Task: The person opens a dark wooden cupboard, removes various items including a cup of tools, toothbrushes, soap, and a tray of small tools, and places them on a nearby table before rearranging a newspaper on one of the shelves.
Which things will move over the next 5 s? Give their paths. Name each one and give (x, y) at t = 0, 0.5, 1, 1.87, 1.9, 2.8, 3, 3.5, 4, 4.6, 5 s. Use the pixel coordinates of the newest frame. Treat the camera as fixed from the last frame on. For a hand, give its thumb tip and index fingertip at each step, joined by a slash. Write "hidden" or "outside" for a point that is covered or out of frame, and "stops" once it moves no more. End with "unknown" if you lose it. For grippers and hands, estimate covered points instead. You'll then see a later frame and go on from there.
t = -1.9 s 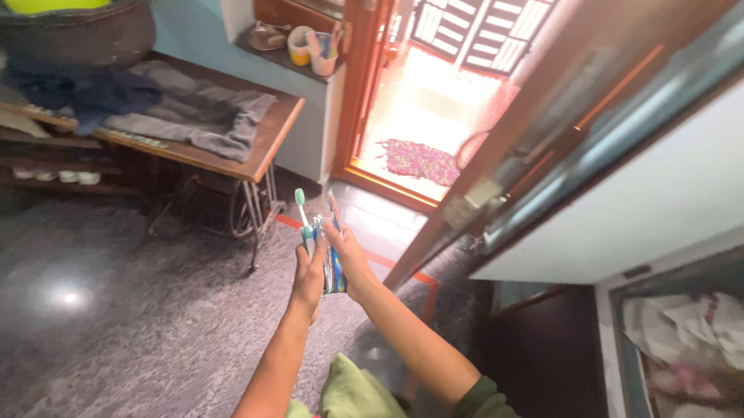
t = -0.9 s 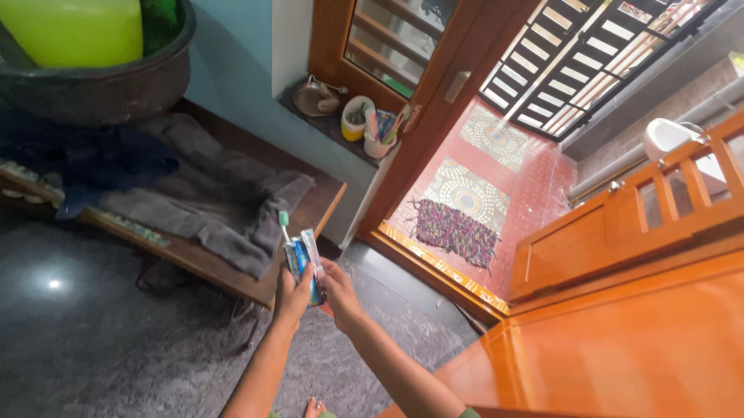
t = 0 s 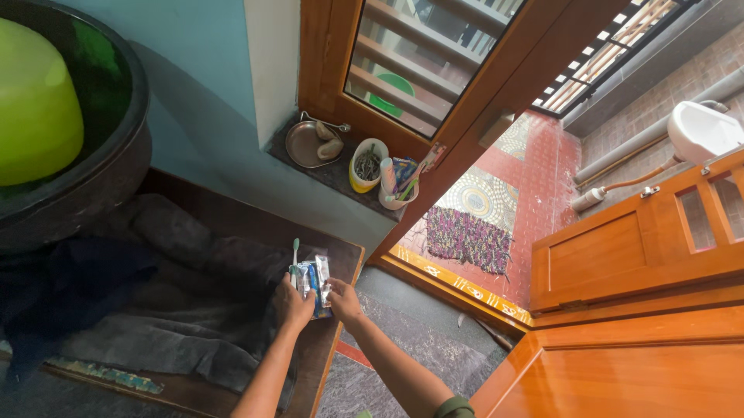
toothbrush and toothpaste tubes bundle: (310, 280) (271, 279) stops
left hand: (317, 287)/(286, 266) (321, 303)/(313, 289) (377, 417)/(377, 403) outside outside outside outside outside outside unknown
right hand: (327, 293)/(325, 277) (329, 299)/(322, 287) (379, 398)/(374, 377) outside outside outside outside outside outside unknown

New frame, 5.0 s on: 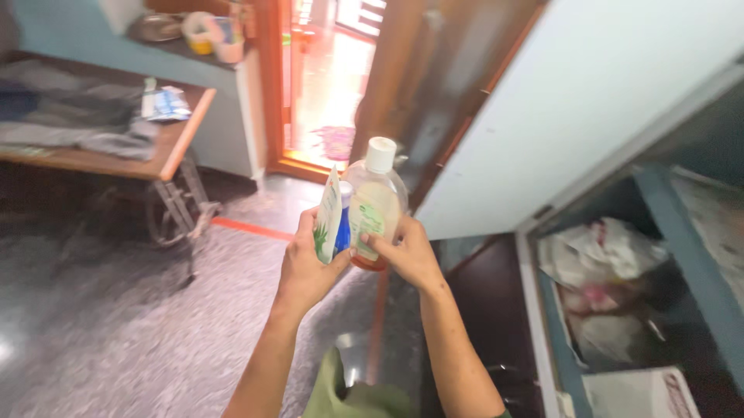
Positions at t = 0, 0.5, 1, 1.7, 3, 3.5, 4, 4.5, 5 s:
white and green face wash tube: (328, 217) (179, 187) (146, 114) (97, 66) (124, 84) (110, 92) (86, 77) (51, 60) (51, 60)
small blue bottle: (343, 223) (149, 165) (121, 79) (74, 33) (105, 68) (94, 64) stops
clear oil bottle with white cap: (373, 207) (156, 140) (119, 48) (100, 29) (113, 40) (101, 33) stops
left hand: (354, 250)/(326, 208) (209, 208)/(172, 177) (170, 135)/(143, 110) (125, 91)/(106, 72) (144, 110)/(129, 106) (137, 106)/(114, 111) (123, 98)/(84, 81) (130, 72)/(128, 67) (152, 76)/(150, 69)
right hand: (365, 237)/(366, 223) (212, 195)/(216, 185) (169, 120)/(172, 113) (137, 88)/(145, 85) (141, 99)/(161, 87) (148, 96)/(158, 84) (142, 88)/(151, 77) (137, 70)/(138, 68) (166, 80)/(164, 75)

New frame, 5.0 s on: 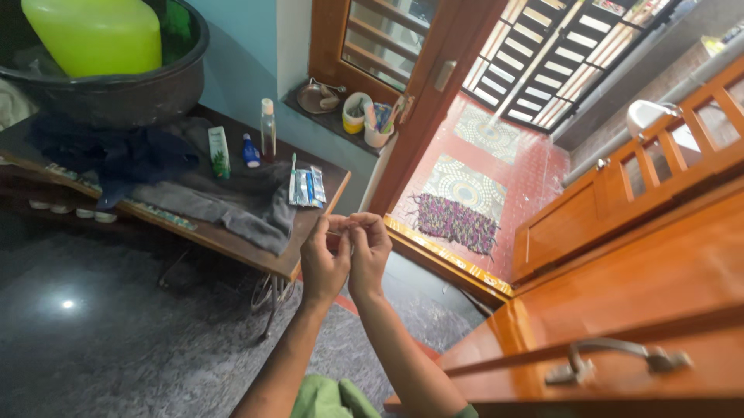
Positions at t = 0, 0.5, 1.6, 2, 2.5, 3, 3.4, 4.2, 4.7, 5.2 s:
orange soap box: hidden hidden outside outside outside outside outside outside outside (278, 339)
orange soap box: hidden hidden outside outside outside outside outside outside outside (297, 333)
left hand: (347, 232)/(346, 223) (509, 405)/(505, 395) outside outside outside outside outside outside outside (287, 337)/(280, 312)
right hand: (354, 227)/(354, 223) (511, 388)/(510, 385) outside outside outside outside outside outside outside/(422, 411) (309, 334)/(294, 329)

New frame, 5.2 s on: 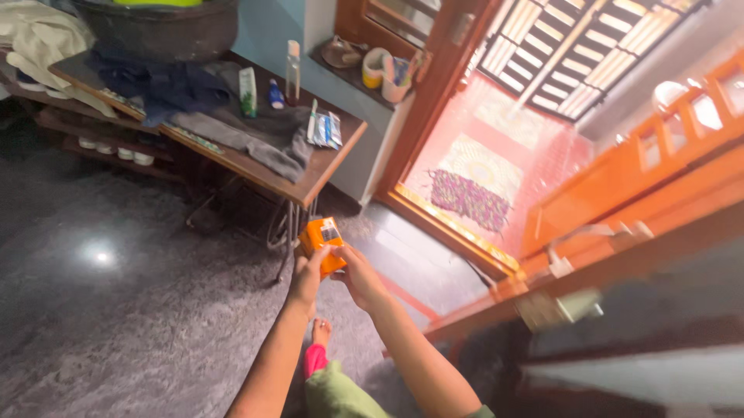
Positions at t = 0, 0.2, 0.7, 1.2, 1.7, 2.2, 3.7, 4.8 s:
orange soap box: (313, 246) (315, 196) (310, 158) (303, 153) (303, 153) hidden hidden hidden
orange soap box: (329, 242) (328, 194) (318, 158) (319, 157) (319, 157) hidden hidden hidden
left hand: (320, 246)/(314, 231) (323, 208)/(307, 198) (324, 180)/(312, 176) (316, 180)/(312, 174) (391, 224)/(391, 220) outside outside outside
right hand: (337, 249)/(325, 246) (328, 201)/(321, 206) (314, 159)/(313, 161) (324, 170)/(331, 166) (397, 221)/(390, 213) outside outside outside

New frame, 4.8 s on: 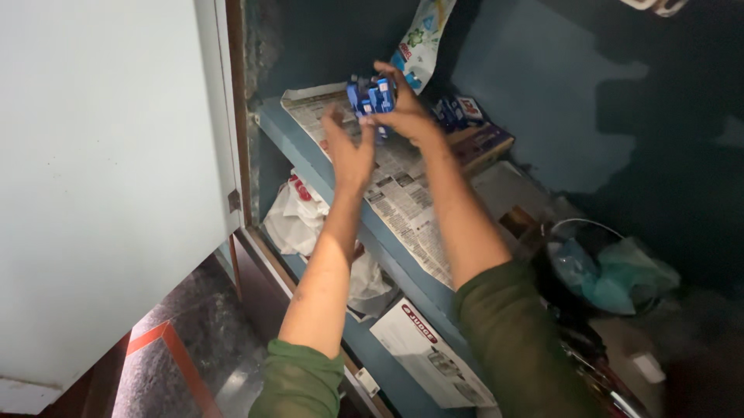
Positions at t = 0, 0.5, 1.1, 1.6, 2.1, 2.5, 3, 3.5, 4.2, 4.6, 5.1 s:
stack of blue detergent bars: (371, 99) (355, 117) (351, 124) (358, 123) (362, 134) (360, 134) (356, 125) (347, 121) (335, 125) (330, 140) (72, 268)
stack of blue detergent bars: (458, 113) (458, 113) (437, 115) (436, 111) (401, 137) (387, 141) (384, 124) (379, 130) (372, 134) (372, 139) (162, 215)
left hand: (371, 124)/(337, 105) (387, 128)/(326, 99) (373, 142)/(321, 109) (379, 142)/(326, 111) (363, 119)/(314, 111) (384, 146)/(306, 103) (371, 147)/(327, 92) (367, 144)/(333, 112) (360, 147)/(325, 116) (359, 148)/(322, 124) (170, 236)/(82, 208)
right hand: (365, 124)/(378, 64) (398, 93)/(359, 94) (431, 102)/(457, 96) (430, 128)/(453, 91) (394, 154)/(389, 105) (380, 146)/(388, 116) (374, 124)/(384, 92) (389, 141)/(375, 94) (359, 139)/(359, 122) (364, 139)/(360, 122) (198, 198)/(162, 155)

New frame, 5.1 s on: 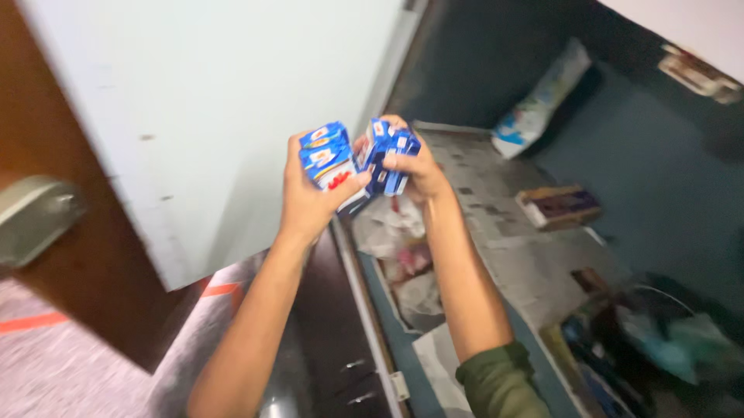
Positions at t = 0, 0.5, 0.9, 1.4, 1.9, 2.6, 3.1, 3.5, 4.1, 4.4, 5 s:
stack of blue detergent bars: (330, 163) outside outside outside outside outside outside outside outside outside hidden
stack of blue detergent bars: (389, 154) outside outside outside outside outside outside outside outside outside hidden
left hand: (367, 176)/(330, 137) outside outside outside outside outside outside outside outside outside outside
right hand: (388, 162)/(376, 127) outside outside outside outside outside outside outside outside outside outside

